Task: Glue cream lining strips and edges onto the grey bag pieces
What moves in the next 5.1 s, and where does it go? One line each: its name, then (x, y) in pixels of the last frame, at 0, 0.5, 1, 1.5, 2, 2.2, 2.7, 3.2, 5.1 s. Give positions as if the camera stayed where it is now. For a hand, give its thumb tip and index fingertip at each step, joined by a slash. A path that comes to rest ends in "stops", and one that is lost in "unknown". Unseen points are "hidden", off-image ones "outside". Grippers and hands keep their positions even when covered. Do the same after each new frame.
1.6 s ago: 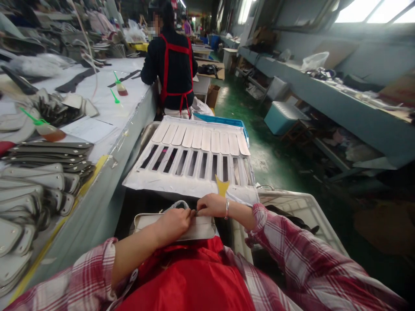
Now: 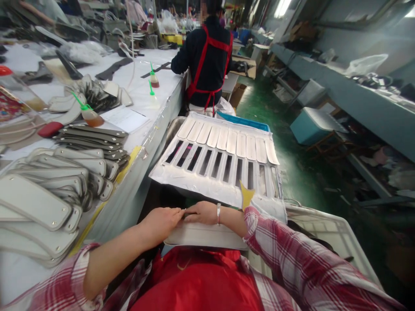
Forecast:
grey bag with cream base lining: (205, 234) (208, 235) (202, 237) (196, 235) (199, 235) (204, 234) (204, 235) (204, 234) (208, 224)
left hand: (172, 220)/(185, 214) (180, 223)/(188, 212) (184, 217)/(189, 218) (182, 214)/(186, 216) (179, 228)/(186, 203) (180, 229)/(187, 204) (178, 229)/(184, 215) (175, 226)/(181, 216) (185, 223)/(190, 210)
right hand: (186, 221)/(182, 220) (224, 224)/(218, 214) (191, 223)/(194, 221) (187, 220)/(189, 219) (189, 214)/(191, 214) (195, 218)/(194, 221) (195, 222)/(187, 217) (183, 217)/(179, 219) unknown

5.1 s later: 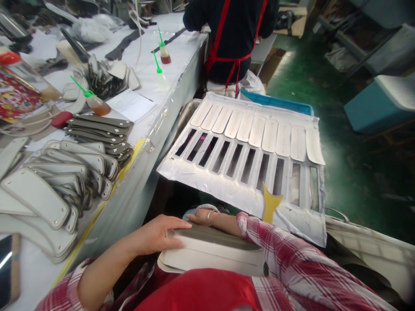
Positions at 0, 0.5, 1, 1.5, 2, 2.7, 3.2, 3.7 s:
grey bag with cream base lining: (212, 251) (213, 252) (213, 256) (220, 279) (209, 279) (208, 273) (207, 270) (206, 266)
left hand: (182, 245)/(192, 226) (187, 250)/(197, 231) (188, 251)/(193, 232) (204, 287)/(218, 274) outside/(234, 309) (242, 303)/(243, 304) (242, 296)/(242, 295) (242, 292)/(240, 291)

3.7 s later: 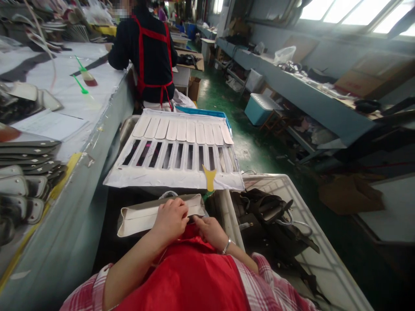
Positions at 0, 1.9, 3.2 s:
grey bag with cream base lining: (161, 215) (159, 205) (153, 202)
left hand: (187, 218)/(186, 218) (149, 218)/(149, 218) (122, 216)/(125, 215)
right hand: (194, 215)/(197, 230) (167, 209)/(165, 223) (137, 211)/(133, 227)

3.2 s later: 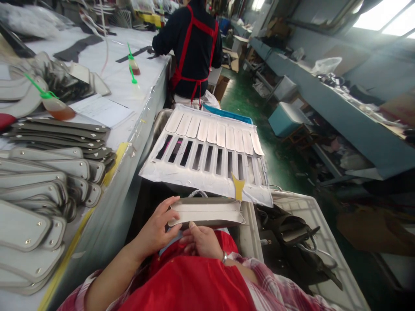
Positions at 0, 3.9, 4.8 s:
grey bag with cream base lining: (205, 213) (226, 225) (216, 227)
yellow plastic scraper: (238, 187) (235, 207) (259, 226)
left hand: (177, 223)/(179, 222) (254, 227)/(251, 223) (242, 192)/(243, 208)
right hand: (189, 219)/(183, 234) (247, 212)/(239, 218) (275, 221)/(270, 226)

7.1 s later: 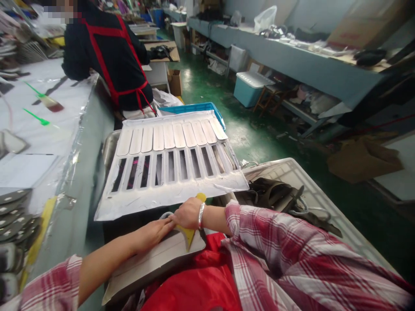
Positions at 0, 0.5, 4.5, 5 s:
yellow plastic scraper: (191, 226) (204, 216) hidden hidden
left hand: (175, 224)/(183, 220) (183, 200)/(188, 200) (204, 249)/(190, 218) (196, 242)/(193, 216)
right hand: (170, 219)/(180, 221) (195, 203)/(203, 205) unknown

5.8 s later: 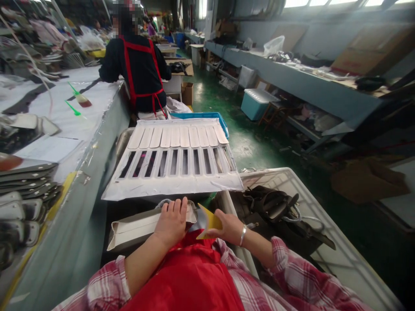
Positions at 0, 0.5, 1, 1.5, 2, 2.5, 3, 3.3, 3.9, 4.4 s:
grey bag with cream base lining: (152, 228) (151, 227) (149, 226) (146, 227) (146, 227) (148, 226) (146, 227) (145, 230) (148, 229) (142, 232)
yellow plastic scraper: (210, 223) (202, 220) (200, 219) (197, 221) (198, 221) (196, 218) (195, 214) (197, 211) (204, 198) (186, 197)
left hand: (187, 219)/(187, 197) (183, 214)/(187, 194) (181, 213)/(187, 194) (182, 223)/(185, 197) (194, 233)/(187, 197) (193, 231)/(188, 198) (186, 222)/(185, 195) (184, 222)/(179, 199) (185, 222)/(181, 202) (166, 239)/(165, 215)
right hand: (208, 233)/(217, 222) (198, 230)/(202, 218) (194, 227)/(199, 218) (191, 227)/(196, 219) (191, 226)/(197, 220) (190, 223)/(194, 219) (186, 218)/(195, 214) (193, 212)/(200, 211) (197, 191)/(195, 191) (176, 192)/(179, 196)

